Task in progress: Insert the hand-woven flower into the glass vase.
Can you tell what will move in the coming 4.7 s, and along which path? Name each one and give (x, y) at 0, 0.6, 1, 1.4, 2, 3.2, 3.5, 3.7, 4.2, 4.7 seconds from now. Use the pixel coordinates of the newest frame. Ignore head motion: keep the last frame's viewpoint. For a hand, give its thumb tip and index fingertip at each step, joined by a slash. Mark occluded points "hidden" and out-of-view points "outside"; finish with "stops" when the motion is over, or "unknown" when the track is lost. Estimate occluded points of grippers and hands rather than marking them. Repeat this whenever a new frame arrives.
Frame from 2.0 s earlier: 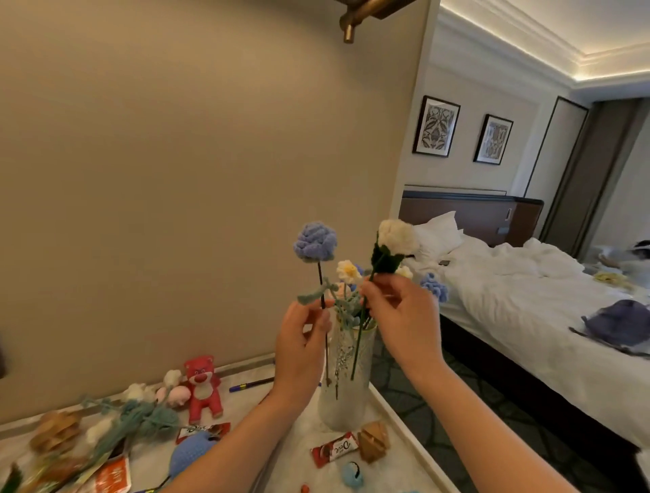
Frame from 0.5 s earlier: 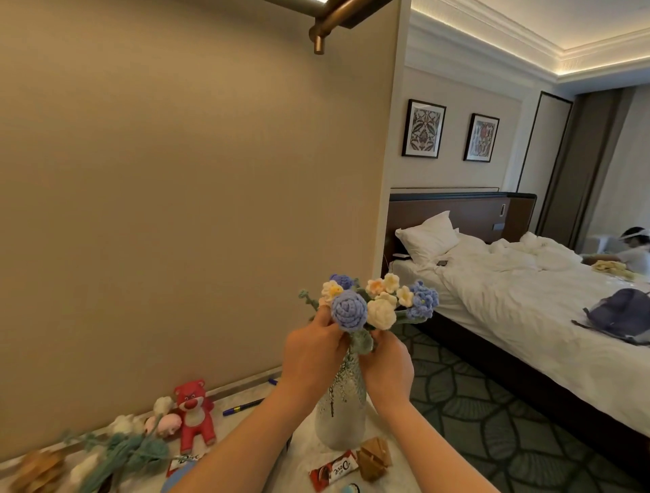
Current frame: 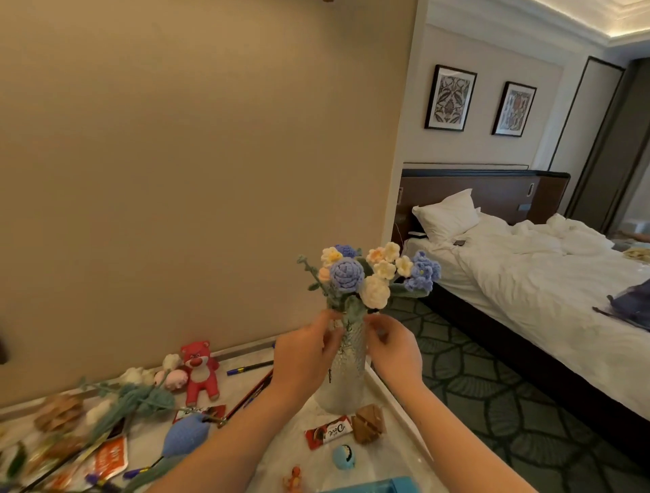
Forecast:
blue crochet rose: (346, 275) (333, 275) hidden hidden hidden hidden hidden hidden hidden hidden
cream crochet rose: (375, 292) (359, 291) hidden hidden hidden hidden hidden hidden hidden hidden
white crochet lily of the valley: (117, 398) (117, 398) (117, 398) (117, 398) (117, 398) (123, 402) (130, 396) (122, 388) (89, 333) (109, 291)
green crochet eucalyptus sprig: (147, 398) (147, 398) (147, 398) (147, 398) (147, 398) (144, 401) (152, 405) (162, 352) (152, 337) (152, 415)
left hand: (342, 329)/(340, 313) (348, 329)/(332, 313) (341, 325)/(341, 308) (343, 325)/(339, 296) (328, 324)/(307, 302) (87, 448)/(92, 419) (109, 420)/(112, 416) (103, 404)/(105, 404) (73, 370)/(79, 375) (106, 357)/(102, 320)
right hand: (369, 322)/(362, 318) (353, 330)/(354, 303) (347, 336)/(356, 314) (344, 332)/(366, 307) (340, 327)/(364, 311) (142, 415)/(148, 395) (157, 406)/(151, 398) (165, 368)/(162, 359) (137, 355)/(142, 341) (122, 336)/(108, 325)

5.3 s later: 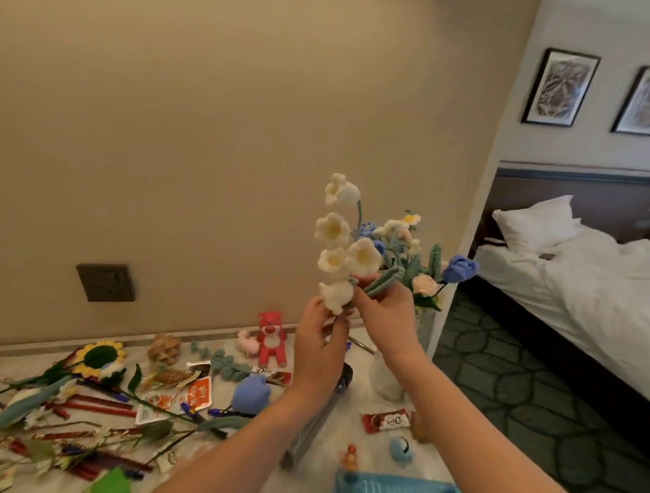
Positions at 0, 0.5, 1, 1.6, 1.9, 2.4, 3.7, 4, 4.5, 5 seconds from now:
white crochet lily of the valley: (347, 254) (498, 238) (498, 220) (471, 226) (442, 276) (422, 293) hidden hidden hidden hidden
blue crochet tulip: (250, 396) (250, 396) (250, 396) (250, 396) (250, 396) (250, 396) (246, 399) (233, 344) (142, 274) (96, 316)
left hand: (342, 310)/(354, 292) (438, 308)/(445, 277) (433, 299)/(435, 279) (417, 275)/(420, 254) (414, 275)/(418, 259) (399, 297)/(403, 262) (203, 429)/(219, 397) (199, 386)/(210, 365) (121, 326)/(129, 319) (73, 354)/(91, 362)
right hand: (345, 284)/(345, 282) (495, 250)/(500, 251) (490, 229)/(496, 235) (469, 239)/(465, 239) (446, 283)/(443, 285) (430, 300)/(433, 297) (248, 410)/(241, 374) (220, 353)/(233, 315) (196, 261)/(192, 261) (148, 393)/(146, 395)

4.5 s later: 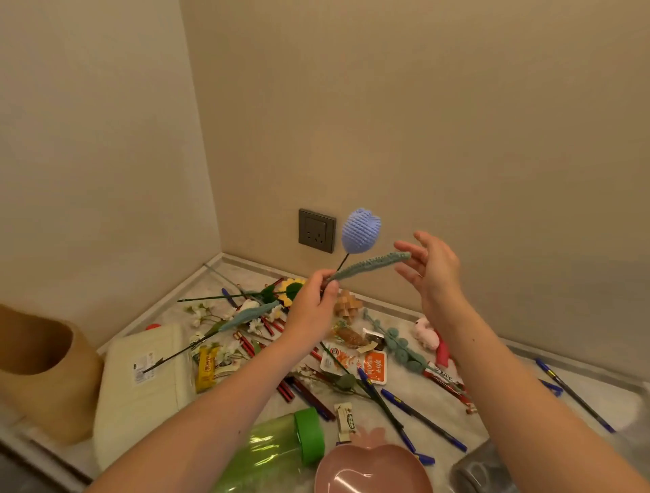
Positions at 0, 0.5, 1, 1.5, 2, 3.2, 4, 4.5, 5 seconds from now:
blue crochet tulip: (360, 235) (306, 259) (304, 236) (402, 203) outside outside outside hidden outside
blue and white crochet rose: (309, 316) (307, 315) (327, 272) (514, 189) outside hidden outside outside outside
left hand: (334, 280)/(339, 276) (288, 288)/(297, 299) (296, 277)/(306, 280) (404, 256)/(415, 252) outside outside outside outside outside
right hand: (417, 236)/(411, 234) (330, 344)/(328, 345) (344, 319)/(341, 323) (460, 269)/(461, 264) outside outside outside outside outside

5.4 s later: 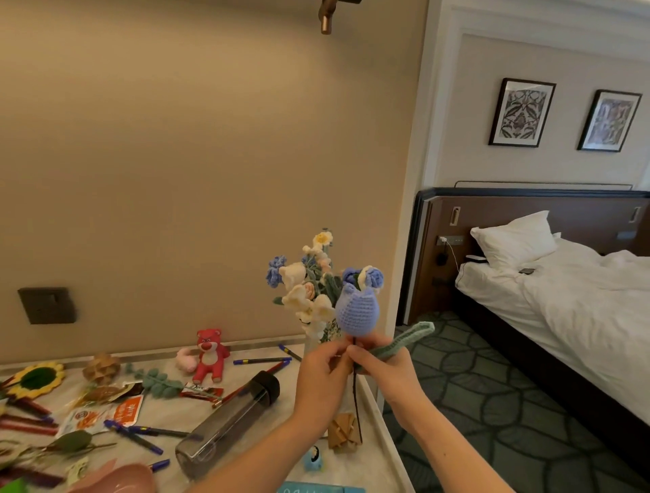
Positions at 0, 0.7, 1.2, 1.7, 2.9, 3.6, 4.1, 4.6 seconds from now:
textured glass vase: (318, 344) (333, 373) (328, 371) (307, 358) (308, 350) stops
white crochet lily of the valley: (307, 299) (305, 302) (296, 300) (256, 281) (254, 270) stops
blue crochet tulip: (357, 312) (367, 317) (391, 299) (382, 253) (318, 264) (330, 282) hidden hidden
blue and white crochet rose: (371, 278) (371, 279) (362, 277) (287, 278) (267, 269) (267, 269) (267, 269) hidden
left hand: (352, 349)/(369, 345) (357, 337)/(301, 327) (346, 323)/(294, 314) (315, 323)/(292, 308) (304, 290)/(295, 289) (267, 325)/(268, 320) (97, 370)/(103, 360) outside
right hand: (352, 349)/(348, 339) (362, 341)/(360, 345) (378, 328)/(372, 324) (367, 282)/(368, 278) (314, 280)/(317, 285) (283, 337)/(282, 339) (128, 361)/(125, 363) (4, 390)/outside

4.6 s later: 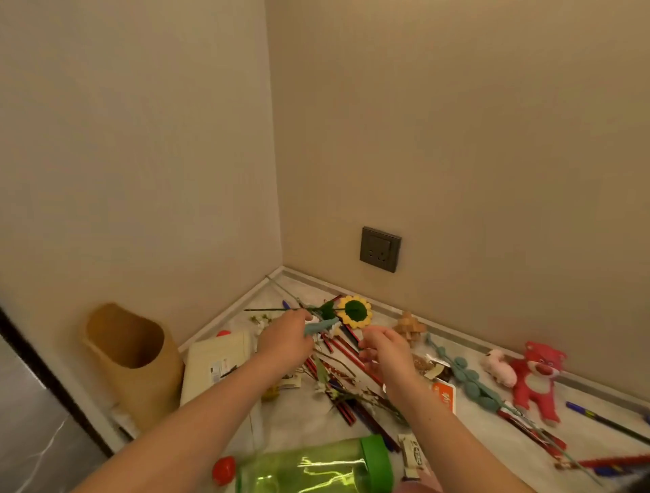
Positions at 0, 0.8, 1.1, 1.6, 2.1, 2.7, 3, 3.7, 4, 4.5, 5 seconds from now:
white crochet tulip with long leaf: (317, 326) (321, 247) (325, 257) (330, 289) (352, 300) (372, 258) (388, 240) (422, 222) (515, 228) outside outside
white crochet daisy: hidden hidden hidden (324, 339) (335, 322) (362, 311) (369, 309) (447, 242) (557, 247) outside hidden
yellow crochet sunflower: (354, 310) (354, 310) (354, 310) (354, 310) (354, 310) (377, 328) (386, 330) (362, 332) stops
left hand: (312, 332)/(312, 314) (294, 263)/(299, 266) (296, 275)/(301, 271) (309, 305)/(304, 304) (316, 308)/(327, 302) (341, 276)/(347, 277) (350, 269)/(366, 264) (402, 260)/(405, 273) (494, 276)/(502, 301) outside outside
right hand: (365, 333)/(359, 332) (326, 328)/(334, 310) (330, 322)/(329, 307) (320, 342)/(326, 334) (325, 326)/(326, 322) (376, 300)/(369, 310) (382, 298)/(379, 305) (444, 255)/(478, 248) (506, 292)/(488, 295) outside unknown

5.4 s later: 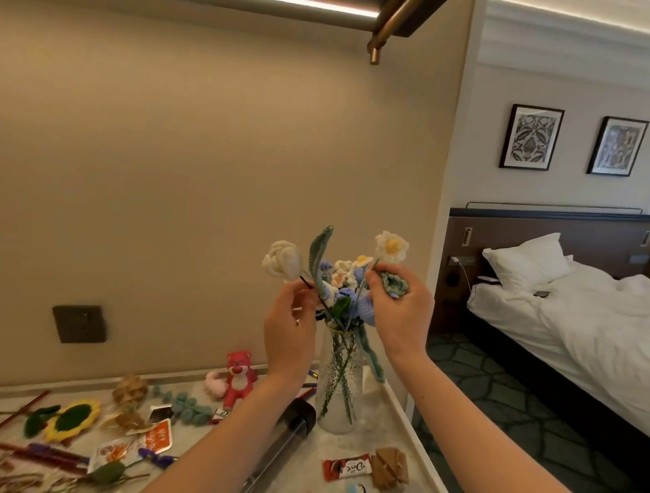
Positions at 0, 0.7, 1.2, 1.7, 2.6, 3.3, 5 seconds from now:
white crochet tulip with long leaf: (284, 261) (311, 275) (345, 269) (335, 283) (359, 292) (311, 243) (424, 260)
white crochet daisy: (391, 248) (370, 240) (376, 269) (370, 300) hidden hidden hidden
left hand: (314, 288)/(320, 284) (326, 295)/(323, 291) (343, 297)/(342, 294) (341, 304)/(336, 308) (353, 309)/(357, 302) (337, 281)/(347, 272) unknown
right hand: (370, 268)/(371, 265) (359, 265)/(360, 261) (359, 290)/(366, 292) (350, 318)/(363, 309) (367, 315)/(365, 304) (342, 294)/(336, 270) (405, 304)/(402, 298)

